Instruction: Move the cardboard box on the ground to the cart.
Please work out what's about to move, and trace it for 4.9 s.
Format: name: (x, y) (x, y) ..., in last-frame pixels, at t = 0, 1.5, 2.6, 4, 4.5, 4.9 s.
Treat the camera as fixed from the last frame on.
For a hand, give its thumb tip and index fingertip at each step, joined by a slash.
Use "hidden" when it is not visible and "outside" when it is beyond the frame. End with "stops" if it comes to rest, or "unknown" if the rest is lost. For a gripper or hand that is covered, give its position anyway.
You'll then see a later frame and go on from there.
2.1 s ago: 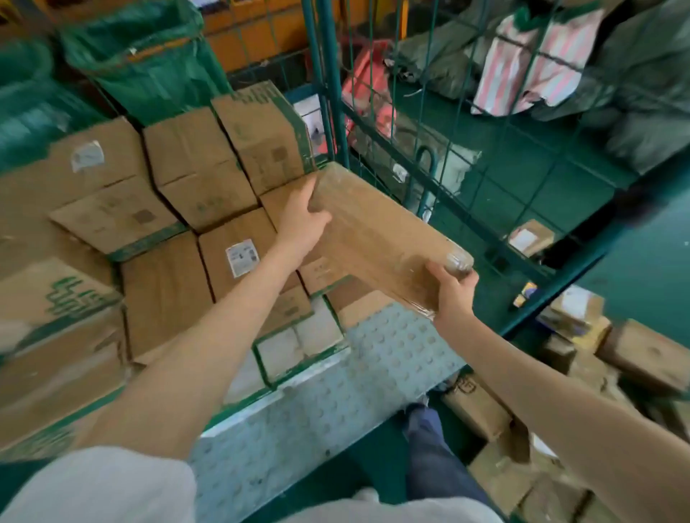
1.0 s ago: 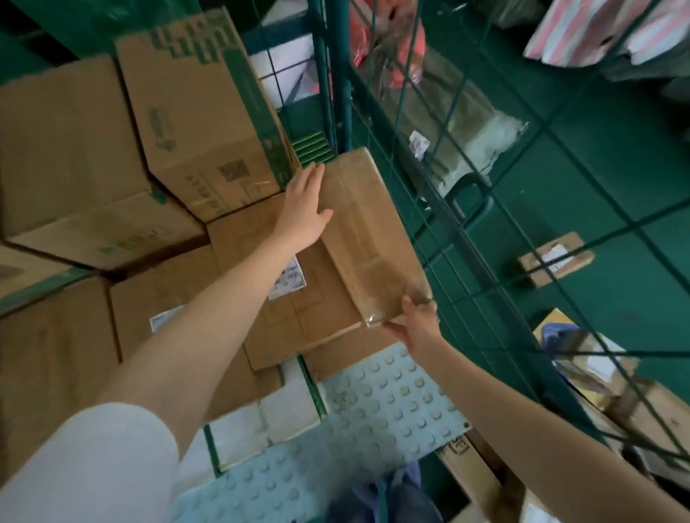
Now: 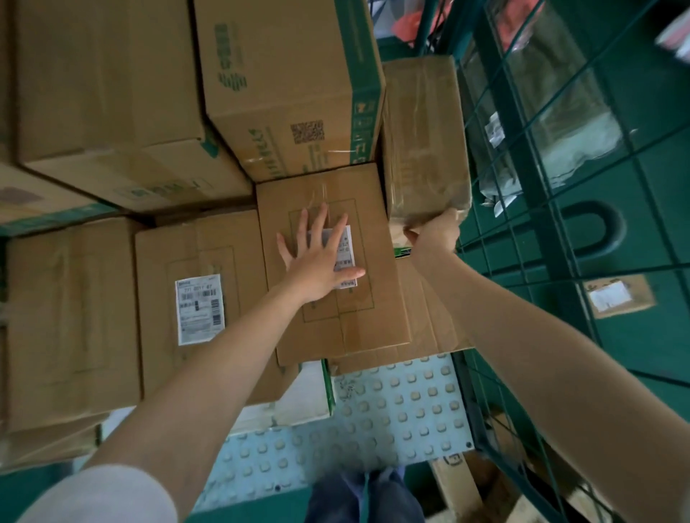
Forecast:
long taped brown box: (425, 146) (428, 142) (416, 122) stops
left hand: (365, 270)/(344, 214) (365, 270)/(343, 214) (360, 272)/(345, 233) outside outside outside
right hand: (445, 213)/(440, 213) (461, 186)/(465, 192) (424, 221)/(416, 220) outside outside outside

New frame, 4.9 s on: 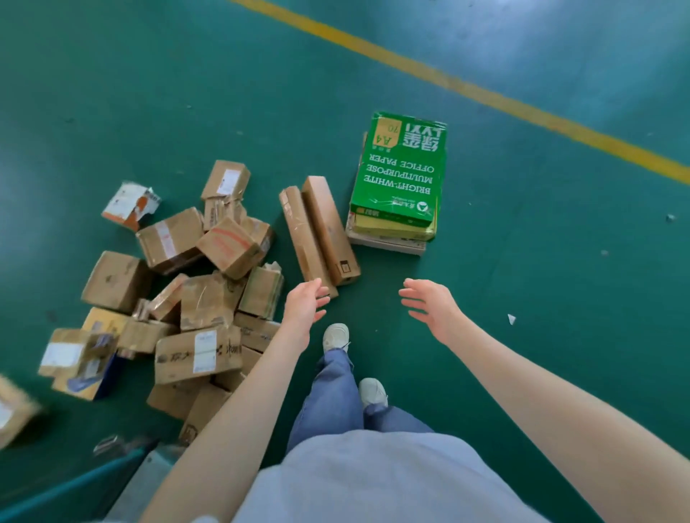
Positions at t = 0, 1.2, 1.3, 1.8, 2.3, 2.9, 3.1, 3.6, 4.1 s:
green A4 office paper box: (400, 169) (400, 169) (400, 169) (401, 171) (402, 149) (351, 133) (298, 166) (232, 401) outside
left hand: (317, 282)/(324, 285) (374, 167)/(358, 170) (374, 174)/(356, 175) (364, 191)/(358, 204) (373, 147)/(361, 179) (340, 138)/(337, 183) (302, 203)/(305, 236) (314, 482)/(332, 481) outside
right hand: (406, 284)/(405, 286) (451, 181)/(458, 191) (447, 187)/(454, 197) (422, 203)/(427, 213) (438, 153)/(444, 178) (423, 109)/(429, 141) (373, 143)/(383, 155) (291, 323)/(297, 305) outside

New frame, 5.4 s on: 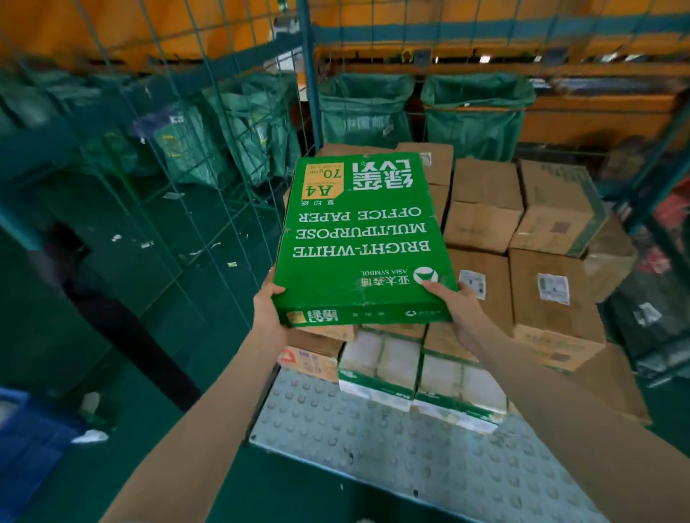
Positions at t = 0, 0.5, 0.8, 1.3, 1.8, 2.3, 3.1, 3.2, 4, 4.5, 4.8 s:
green A4 office paper box: (363, 237) (330, 221) (321, 224) (317, 220) (327, 213) (339, 183) (339, 176) (340, 175) (334, 175) (334, 175) hidden
left hand: (285, 293)/(289, 283) (255, 229)/(257, 228) (247, 226)/(248, 227) (248, 229)/(243, 242) (272, 232)/(260, 243) (292, 201)/(284, 196) (311, 204)/(305, 190) (311, 201)/(306, 187) (282, 206)/(287, 211) (172, 382)/(185, 376) outside
right hand: (422, 282)/(439, 283) (365, 241)/(383, 243) (358, 252)/(373, 253) (344, 240)/(361, 241) (350, 237)/(367, 242) (357, 208)/(371, 208) (358, 204)/(372, 198) (359, 201)/(374, 194) (350, 218)/(347, 221) (231, 334)/(230, 348) (118, 489)/(116, 502)

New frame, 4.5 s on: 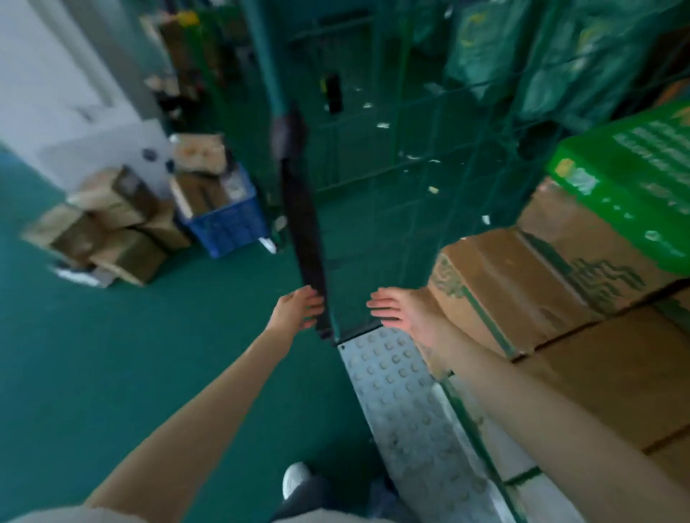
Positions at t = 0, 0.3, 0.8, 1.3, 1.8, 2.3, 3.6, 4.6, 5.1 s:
rice cooker cardboard box: (114, 196) (114, 196) (114, 196) (114, 196) (114, 196) (114, 196) (96, 165) (138, 187) (106, 293)
left hand: (309, 291)/(320, 295) (144, 358)/(163, 358) outside/(1, 420) outside outside (10, 169)/(22, 175) (52, 154)/(52, 161) (109, 141)/(125, 147) (73, 239)/(105, 248)
right hand: (378, 292)/(369, 301) (233, 337)/(228, 343) (98, 353)/(103, 355) (63, 248)/(69, 253) (58, 182)/(63, 185) (68, 148)/(77, 152) (98, 146)/(109, 148) (115, 174)/(135, 196) (58, 298)/(70, 316)

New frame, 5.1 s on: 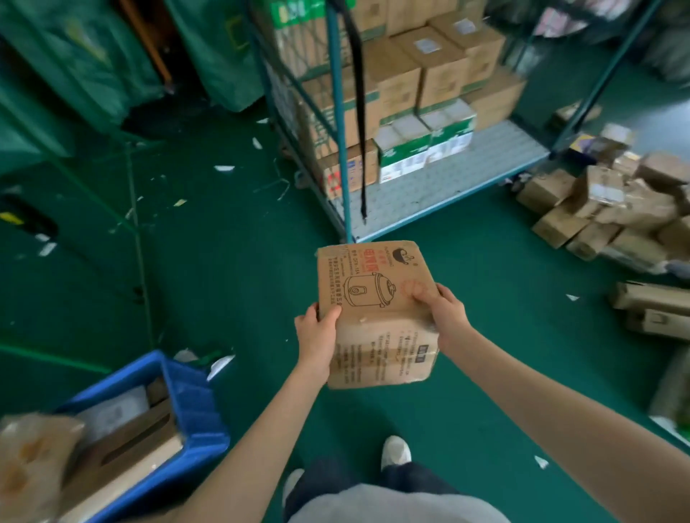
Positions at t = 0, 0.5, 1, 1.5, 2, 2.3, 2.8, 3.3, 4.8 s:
rice cooker cardboard box: (377, 313) (447, 222) (450, 123) (427, 39) (363, 5) (331, 7) (326, 19) (328, 17) (373, 28)
left hand: (340, 302)/(334, 301) (416, 203)/(413, 207) (419, 115)/(400, 121) (402, 41)/(385, 53) (343, 15)/(332, 20) (308, 23)/(298, 27) (299, 39)/(291, 51) (301, 33)/(286, 42) (419, 203)/(413, 203)
right hand: (411, 292)/(423, 285) (480, 203)/(491, 203) (475, 101)/(480, 102) (444, 20)/(446, 23) (381, 4)/outside (352, 12)/(351, 6) (344, 27)/(342, 23) (343, 27)/(345, 24) (402, 159)/(405, 162)

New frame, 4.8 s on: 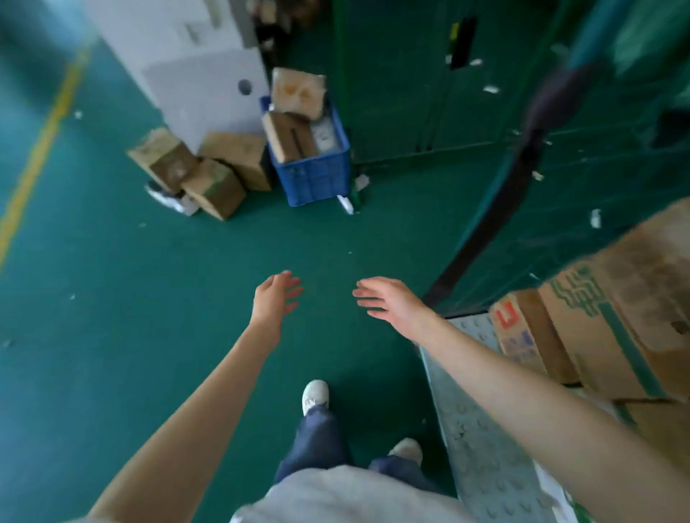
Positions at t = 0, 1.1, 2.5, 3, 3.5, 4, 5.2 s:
cardboard box with QR code and torn label: (164, 160) (164, 160) (159, 152) (154, 144) (146, 86) (183, 81) (187, 256)
left hand: (287, 277)/(295, 276) (109, 161)/(123, 166) (141, 150)/(137, 158) (144, 142)/(130, 147) (121, 71)/(108, 77) (150, 61)/(152, 58) (179, 207)/(212, 203)
right hand: (360, 284)/(356, 288) (181, 135)/(183, 144) (166, 130)/(179, 132) (163, 130)/(170, 130) (145, 70)/(157, 68) (166, 66)/(187, 72) (141, 258)/(152, 263)

